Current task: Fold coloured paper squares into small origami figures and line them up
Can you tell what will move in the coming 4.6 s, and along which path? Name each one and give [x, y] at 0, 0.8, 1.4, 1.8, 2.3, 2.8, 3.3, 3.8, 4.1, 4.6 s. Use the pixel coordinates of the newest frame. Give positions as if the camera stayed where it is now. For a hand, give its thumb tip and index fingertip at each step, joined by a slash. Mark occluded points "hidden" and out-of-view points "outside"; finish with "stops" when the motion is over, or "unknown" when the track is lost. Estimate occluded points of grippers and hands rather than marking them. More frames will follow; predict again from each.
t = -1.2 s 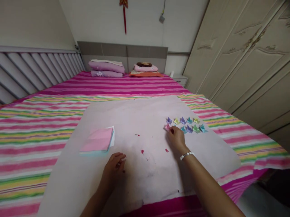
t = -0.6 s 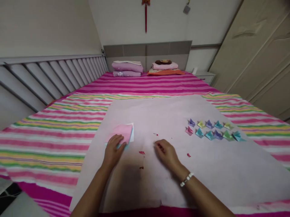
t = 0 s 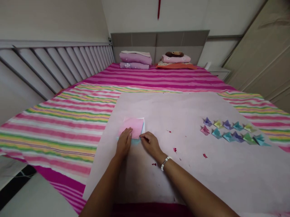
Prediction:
pink paper sheet: [133, 127] [133, 127] [133, 126] [134, 126] [134, 125] [134, 126] [133, 125] [130, 124] [115, 120] [135, 150]
left hand: [131, 134]/[133, 129] [136, 137]/[134, 130] [134, 135]/[135, 130] [132, 134]/[135, 130] [134, 136]/[136, 133] [133, 135]/[135, 135] [135, 136]/[135, 134] [126, 131]/[127, 131] [108, 125]/[111, 125] [119, 138]/[124, 134]
right hand: [142, 137]/[138, 138] [142, 140]/[137, 137] [142, 140]/[137, 135] [144, 140]/[138, 134] [143, 140]/[137, 133] [144, 140]/[137, 135] [143, 141]/[137, 134] [143, 140]/[137, 135] [143, 140]/[138, 134] [147, 145]/[146, 136]

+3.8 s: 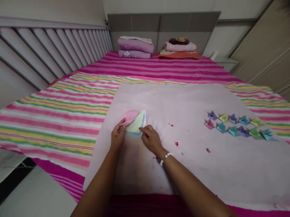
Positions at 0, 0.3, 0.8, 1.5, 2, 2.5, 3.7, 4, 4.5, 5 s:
pink paper sheet: [130, 117] [114, 113] [135, 142] [177, 166] [179, 179] [174, 179] [160, 158] [170, 172] [173, 156] [172, 161]
left hand: [126, 125]/[126, 125] [106, 118]/[110, 119] [118, 132]/[124, 128] [171, 163]/[164, 150] [176, 167]/[173, 169] [170, 161]/[168, 161] [166, 158]/[166, 164] [173, 174]/[170, 171] [167, 163]/[164, 169] [164, 162]/[158, 172]
right hand: [144, 134]/[138, 129] [144, 134]/[138, 128] [148, 140]/[147, 131] [178, 157]/[178, 159] [181, 160]/[177, 155] [181, 160]/[180, 158] [178, 152]/[169, 147] [171, 160]/[168, 159] [178, 153]/[174, 148] [184, 155]/[179, 141]

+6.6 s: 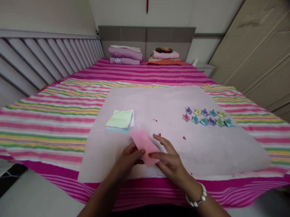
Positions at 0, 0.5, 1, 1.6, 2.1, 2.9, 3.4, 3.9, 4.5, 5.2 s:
pink paper sheet: [145, 146] [145, 148] [144, 143] [146, 140] [143, 142] [147, 147] [147, 151] [149, 149] [149, 152] [151, 151]
left hand: [147, 150]/[147, 146] [147, 149]/[148, 145] [145, 149]/[146, 150] [149, 156]/[149, 145] [144, 147]/[146, 148] [145, 149]/[146, 151] [141, 145]/[143, 149] [145, 152]/[146, 152] [144, 157]/[142, 147] [148, 157]/[144, 143]
right hand: [157, 157]/[149, 157] [156, 160]/[150, 159] [156, 149]/[157, 152] [151, 152]/[156, 156] [152, 149]/[157, 156] [150, 150]/[152, 152] [149, 152]/[154, 156] [148, 152]/[148, 150] [150, 150]/[152, 153] [152, 149]/[154, 151]

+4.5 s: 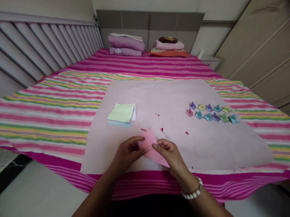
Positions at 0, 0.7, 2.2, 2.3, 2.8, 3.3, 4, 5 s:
pink paper sheet: [151, 146] [153, 145] [154, 148] [154, 148] [153, 145] [158, 145] [153, 146] [157, 151]
left hand: [147, 150]/[144, 141] [150, 150]/[146, 137] [147, 146]/[146, 150] [147, 145]/[146, 149] [148, 145]/[146, 151] [144, 144]/[144, 144] [146, 138]/[143, 131] [152, 146]/[155, 149]
right hand: [152, 144]/[154, 147] [155, 143]/[156, 145] [151, 152]/[152, 140] [150, 147]/[154, 147] [150, 144]/[151, 136] [156, 143]/[158, 128] [151, 147]/[156, 127] [158, 138]/[156, 142]

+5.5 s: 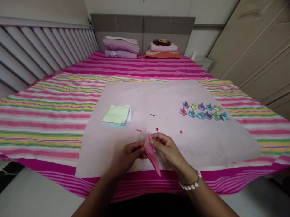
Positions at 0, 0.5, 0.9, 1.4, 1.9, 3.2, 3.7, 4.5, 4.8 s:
pink paper sheet: [152, 153] [150, 148] [146, 141] [146, 143] [145, 144] [148, 142] [143, 136] [142, 139] [146, 141]
left hand: [146, 147]/[150, 150] [146, 144]/[148, 146] [150, 144]/[148, 139] [144, 148]/[147, 137] [143, 146]/[142, 133] [146, 150]/[146, 136] [144, 140]/[143, 143] [142, 134]/[141, 143] [145, 136]/[144, 142]
right hand: [149, 140]/[149, 140] [148, 146]/[147, 141] [148, 145]/[144, 142] [149, 144]/[144, 139] [151, 143]/[145, 142] [154, 140]/[152, 140] [154, 132]/[150, 138] [142, 147]/[147, 154] [145, 147]/[146, 147]

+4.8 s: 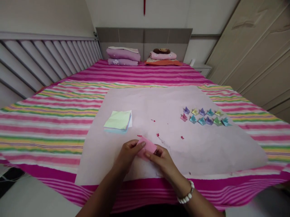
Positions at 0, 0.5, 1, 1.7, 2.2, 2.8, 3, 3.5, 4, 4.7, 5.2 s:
left hand: [146, 143]/[145, 148] [147, 146]/[146, 150] [144, 147]/[143, 140] [143, 150]/[142, 147] [145, 153]/[146, 151] [142, 153]/[147, 152] [143, 152]/[147, 153] [147, 154]/[146, 149] [147, 150]/[139, 135] [148, 154]/[149, 153] [147, 152]/[150, 152]
right hand: [146, 154]/[147, 153] [150, 147]/[154, 153] [149, 149]/[154, 155] [149, 151]/[152, 152] [151, 151]/[155, 133] [155, 154]/[150, 150] [155, 153]/[150, 149] [149, 151]/[151, 150] [149, 151]/[156, 130] [149, 150]/[157, 131] [151, 152]/[150, 151]

